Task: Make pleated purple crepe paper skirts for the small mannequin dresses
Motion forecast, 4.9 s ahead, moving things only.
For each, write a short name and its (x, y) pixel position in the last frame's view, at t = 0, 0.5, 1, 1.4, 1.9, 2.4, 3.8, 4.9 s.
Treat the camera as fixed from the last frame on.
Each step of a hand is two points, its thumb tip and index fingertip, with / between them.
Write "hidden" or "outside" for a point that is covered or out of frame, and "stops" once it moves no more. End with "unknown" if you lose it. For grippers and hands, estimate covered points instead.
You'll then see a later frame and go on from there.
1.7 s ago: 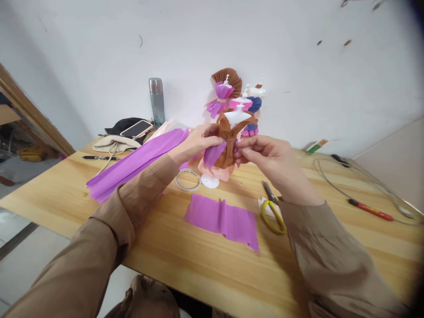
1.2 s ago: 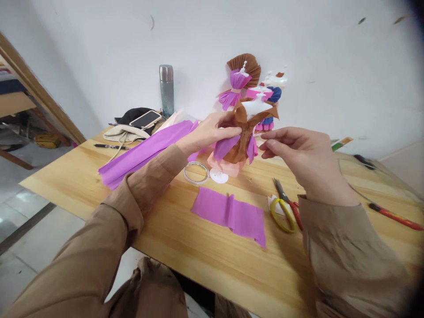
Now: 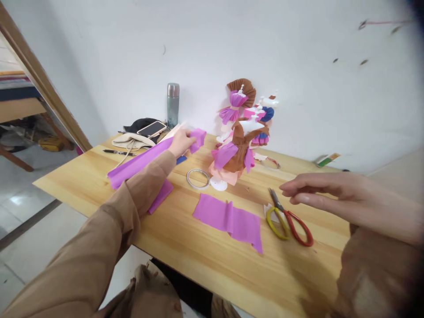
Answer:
small mannequin in brown and purple paper dress: (235, 150) (235, 150) (235, 150) (235, 150) (235, 150) (235, 150) (236, 150) (223, 138)
long purple crepe paper strip: hidden (250, 187) (258, 176) (267, 201) (240, 207) (199, 237) (161, 216) (164, 218)
short creased purple crepe paper piece: (229, 220) (229, 220) (229, 220) (229, 220) (229, 220) (229, 220) (232, 207) (234, 194)
right hand: (290, 193)/(283, 194) (255, 206)/(270, 136) (263, 176)/(259, 189) (245, 175)/(250, 188) (307, 186)/(305, 188) (258, 239)/(255, 253) (217, 181)/(217, 178) (229, 185)/(222, 179)

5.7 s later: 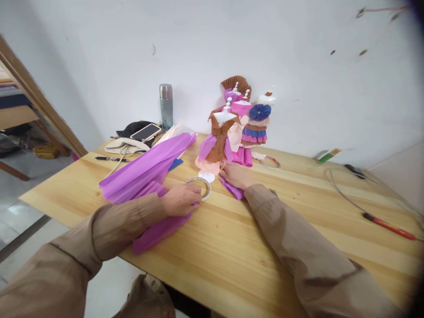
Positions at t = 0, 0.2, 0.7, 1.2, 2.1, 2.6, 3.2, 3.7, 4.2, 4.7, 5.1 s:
long purple crepe paper strip: (161, 230) (160, 231) (177, 232) (224, 248) (220, 231) (238, 252) (228, 247) stops
short creased purple crepe paper piece: (232, 186) (235, 191) (231, 197) stops
thin roll of white tape: (198, 189) (199, 189) (213, 202) (213, 193) (213, 193) (213, 196) (222, 206) (227, 203) (221, 214) (221, 209) (216, 205)
left hand: (197, 203)/(193, 207) (198, 203)/(194, 207) (207, 203)/(205, 207) (217, 193)/(219, 203) (203, 184)/(200, 192) (201, 189)/(205, 191) (208, 206)/(209, 208) (207, 196)/(213, 188) (218, 212)/(220, 214) (212, 206)/(206, 211) (207, 207)/(209, 208)
right hand: (219, 169)/(219, 172) (224, 175)/(219, 176) (222, 210)/(211, 207) (211, 210)/(209, 192) (212, 225)/(209, 217) (239, 250)/(239, 251) (245, 207)/(242, 208) (235, 212)/(229, 207) (226, 217)/(219, 223) (223, 211)/(216, 212) (221, 210)/(210, 204)

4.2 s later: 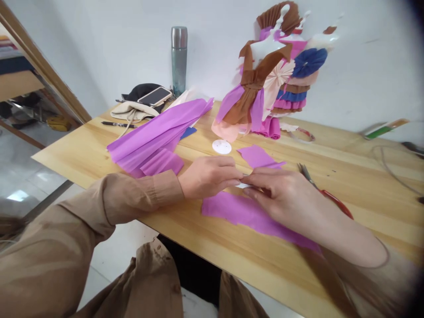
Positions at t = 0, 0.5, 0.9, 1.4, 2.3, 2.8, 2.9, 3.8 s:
long purple crepe paper strip: (255, 216) (255, 216) (255, 216) (255, 216) (255, 216) (251, 212) (258, 203) (270, 198)
thin roll of white tape: (241, 183) (243, 176) (236, 172) (238, 173) (235, 158) (232, 157) (231, 155) (225, 157)
left hand: (239, 180)/(239, 182) (232, 172)/(224, 179) (225, 174)/(227, 176) (237, 181)/(225, 187) (229, 157)/(222, 169) (229, 161)/(224, 171) (229, 160)/(224, 170) (228, 170)/(220, 178)
right hand: (248, 186)/(238, 192) (245, 178)/(235, 179) (242, 178)/(228, 171) (240, 179)/(231, 177) (237, 187)/(227, 180) (235, 188)/(241, 193) (242, 179)/(249, 181) (254, 164)/(265, 175)

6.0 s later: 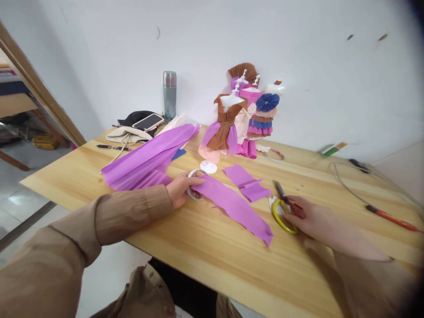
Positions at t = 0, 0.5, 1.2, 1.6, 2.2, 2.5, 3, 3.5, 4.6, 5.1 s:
long purple crepe paper strip: (233, 205) (236, 211) (229, 211) (220, 206) (211, 201) (213, 202) (223, 204) (223, 204) (234, 206) (238, 196)
short creased purple crepe paper piece: (246, 183) (246, 183) (246, 183) (246, 183) (246, 183) (246, 183) (235, 164) (251, 144) stops
thin roll of white tape: (197, 185) (201, 179) (195, 187) (193, 166) (205, 182) (203, 186) (205, 187) (198, 166) (193, 160) (205, 168)
left hand: (210, 182)/(206, 180) (212, 189)/(204, 186) (206, 209)/(195, 197) (192, 159)/(191, 176) (203, 177)/(203, 195) (200, 177)/(207, 197) (202, 181)/(215, 193) (194, 163)/(209, 172) (195, 147)/(198, 165) (208, 166)/(208, 177)
right hand: (281, 208)/(281, 205) (282, 201)/(279, 200) (233, 209)/(221, 202) (219, 200)/(208, 194) (211, 191)/(204, 186) (215, 190)/(206, 184) (232, 182)/(231, 177) (221, 184)/(218, 182) (223, 200)/(225, 197) (229, 189)/(230, 190)

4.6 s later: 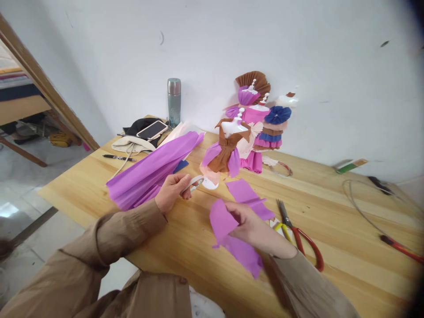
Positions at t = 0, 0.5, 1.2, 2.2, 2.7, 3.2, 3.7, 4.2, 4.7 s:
long purple crepe paper strip: (231, 236) (235, 226) (232, 224) (221, 227) (229, 225) (236, 225) (232, 219) (238, 218) (238, 222)
thin roll of white tape: (193, 185) (204, 193) (208, 189) (204, 193) (208, 196) (211, 198) (210, 203) (212, 201) (211, 197)
left hand: (194, 174)/(198, 187) (206, 193)/(207, 200) (208, 197)/(208, 203) (204, 190)/(207, 202) (208, 198)/(204, 210) (208, 199)/(210, 214) (212, 206)/(204, 215) (212, 207)/(210, 212) (214, 212)/(215, 211)
right hand: (220, 227)/(222, 225) (227, 216)/(228, 217) (221, 198)/(226, 207) (213, 211)/(217, 216) (225, 212)/(226, 216) (228, 205)/(234, 213) (227, 201)/(229, 205) (232, 195)/(236, 189) (239, 203)/(238, 205)

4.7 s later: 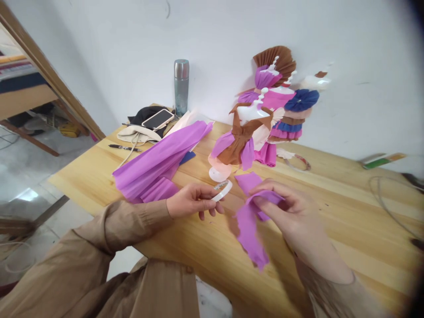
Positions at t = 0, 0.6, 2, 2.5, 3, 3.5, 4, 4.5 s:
long purple crepe paper strip: (250, 219) (264, 218) hidden (342, 210) (297, 212) (263, 198) (241, 195) (237, 182)
thin roll of white tape: (221, 191) (246, 194) (258, 199) (231, 199) (226, 207) stops
left hand: (225, 207)/(224, 205) (246, 207)/(237, 207) (266, 218)/(253, 199) (226, 210)/(226, 205) (281, 238)/(280, 205) (253, 222)/(249, 213) (219, 192)/(234, 193) (233, 161)/(227, 165)
right hand: (252, 198)/(251, 200) (267, 194)/(265, 198) unknown

